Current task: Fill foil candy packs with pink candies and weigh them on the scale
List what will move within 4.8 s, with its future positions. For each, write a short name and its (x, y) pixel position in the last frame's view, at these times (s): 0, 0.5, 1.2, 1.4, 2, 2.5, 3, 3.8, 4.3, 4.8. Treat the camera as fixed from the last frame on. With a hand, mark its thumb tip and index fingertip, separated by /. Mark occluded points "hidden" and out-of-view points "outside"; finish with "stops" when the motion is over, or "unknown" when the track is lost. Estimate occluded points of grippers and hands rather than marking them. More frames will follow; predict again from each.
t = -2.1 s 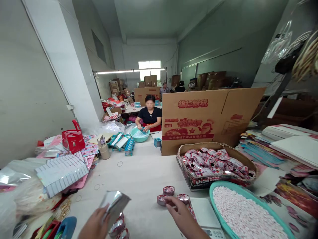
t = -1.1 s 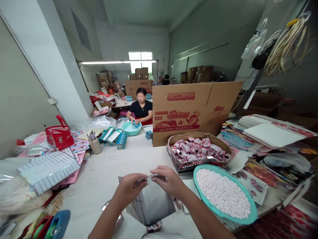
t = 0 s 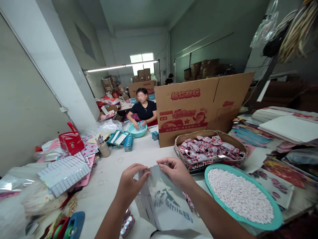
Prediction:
holographic silver sticker sheet: (164, 200) (164, 203) (166, 200) (162, 198) (149, 207) (145, 206) (145, 200) (149, 192) (101, 210) (98, 225)
left hand: (148, 172)/(149, 169) (147, 176)/(150, 169) (148, 187)/(148, 182) (144, 186)/(142, 178) (126, 198)/(126, 195) (120, 205)/(120, 200) (122, 204)/(124, 201) outside outside unknown
right hand: (158, 164)/(156, 163) (160, 164)/(158, 162) (156, 170)/(156, 166) (151, 173)/(151, 168) (136, 182)/(138, 177) (130, 183)/(132, 179) (139, 173)/(141, 170) (130, 177)/(130, 177) (108, 195)/(110, 195) (127, 213)/(125, 214)

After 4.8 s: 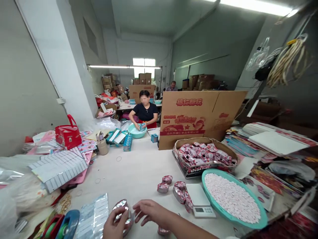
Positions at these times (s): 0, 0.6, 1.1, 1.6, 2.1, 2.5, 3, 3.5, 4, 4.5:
silver sealing sticker strip: outside (165, 213) (173, 215) (161, 182) (165, 177) (164, 180) (165, 183) (165, 186) (165, 186) hidden
right hand: (138, 208)/(133, 210) (169, 216)/(167, 213) (177, 215)/(176, 216) (169, 179)/(169, 181) (168, 175)/(166, 179) (168, 176)/(166, 181) (168, 182)/(167, 184) (168, 185)/(167, 186) (168, 185)/(168, 183) (166, 185)/(166, 184)

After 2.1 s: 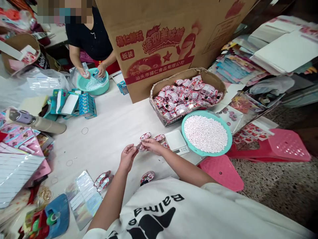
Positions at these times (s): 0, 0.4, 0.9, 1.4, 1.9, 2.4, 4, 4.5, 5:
pink foil candy pack: (144, 147) (144, 147) (144, 147) (143, 147) (144, 147) (142, 146) hidden hidden (134, 165)
left hand: (136, 148)/(133, 146) (136, 145)/(132, 146) (139, 145)/(136, 147) (138, 146)/(138, 147) (139, 146)/(138, 147) (143, 146)/(141, 144) outside unknown
right hand: (141, 143)/(141, 145) (143, 141)/(142, 145) (145, 143)/(145, 143) (146, 144)/(145, 145) (147, 144)/(146, 140) (144, 145)/(144, 143) unknown

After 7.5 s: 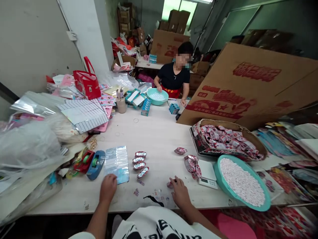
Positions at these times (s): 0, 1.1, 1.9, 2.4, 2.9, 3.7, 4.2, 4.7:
holographic silver sticker sheet: (116, 164) hidden (165, 174) (180, 176) (185, 169) (183, 166) (188, 145) (207, 186)
right hand: (178, 193)/(171, 179) (183, 184)/(177, 168) (180, 176)/(172, 175) (182, 170)/(175, 165) (193, 164)/(188, 162) (197, 177)/(183, 158) (199, 162)/(202, 146) (199, 178)/(191, 174)

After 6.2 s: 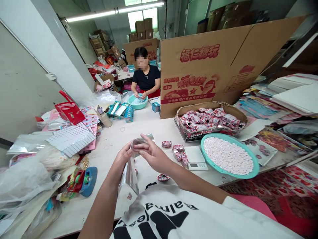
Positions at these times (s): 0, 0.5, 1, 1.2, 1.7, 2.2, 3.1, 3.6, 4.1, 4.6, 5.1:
holographic silver sticker sheet: (130, 174) (131, 192) (127, 214) (124, 224) (122, 226) (118, 193) (110, 169) stops
silver sealing sticker strip: hidden hidden hidden hidden hidden (139, 175) (179, 172) (213, 175) (199, 169) (180, 161) (180, 159)
left hand: (135, 149)/(138, 140) (135, 167)/(146, 156) (134, 183)/(139, 181) (134, 185)/(135, 186) (131, 184)/(133, 187) (116, 172)/(117, 173) (174, 172)/(170, 167) (185, 159)/(177, 147) (182, 161)/(178, 153) (178, 161)/(177, 165) (177, 156)/(176, 159)
right hand: (139, 152)/(138, 134) (145, 159)/(139, 156) (145, 176)/(139, 175) (145, 178)/(138, 178) (142, 178)/(137, 175) (145, 189)/(147, 182) (184, 171)/(187, 174) (219, 175)/(220, 180) (204, 167)/(205, 170) (185, 157)/(188, 160) (183, 155)/(184, 158)

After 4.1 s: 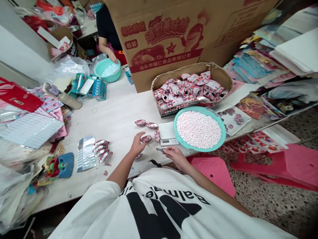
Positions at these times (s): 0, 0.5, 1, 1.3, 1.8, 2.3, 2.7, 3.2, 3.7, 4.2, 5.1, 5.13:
pink foil candy pack: (146, 139) (145, 139) (145, 139) (145, 139) (145, 138) (146, 138) (146, 139) (146, 139) (146, 139) (148, 139) (135, 139) (130, 140)
silver sealing sticker strip: (160, 150) (144, 143) (146, 140) (146, 140) (145, 136) (146, 137) (146, 138) (146, 139) (146, 139) hidden hidden hidden
left hand: (148, 142)/(147, 134) (143, 143)/(143, 147) (144, 138)/(144, 140) (141, 138)/(142, 140) (142, 137)/(143, 139) (144, 137)/(144, 139) (142, 137)/(143, 139) (142, 138)/(143, 139) (142, 138)/(139, 138) (147, 137)/(147, 137) (132, 143)/(133, 138) (129, 144)/(129, 138)
right hand: (164, 149)/(167, 150) (148, 140)/(152, 141) (148, 136)/(150, 138) (153, 134)/(154, 135) (147, 134)/(147, 134) (147, 136)/(147, 134) (149, 136)/(147, 137) (149, 136)/(148, 136) (151, 136)/(148, 136) (149, 138)/(149, 138) (158, 139)/(153, 133) (158, 140)/(154, 132)

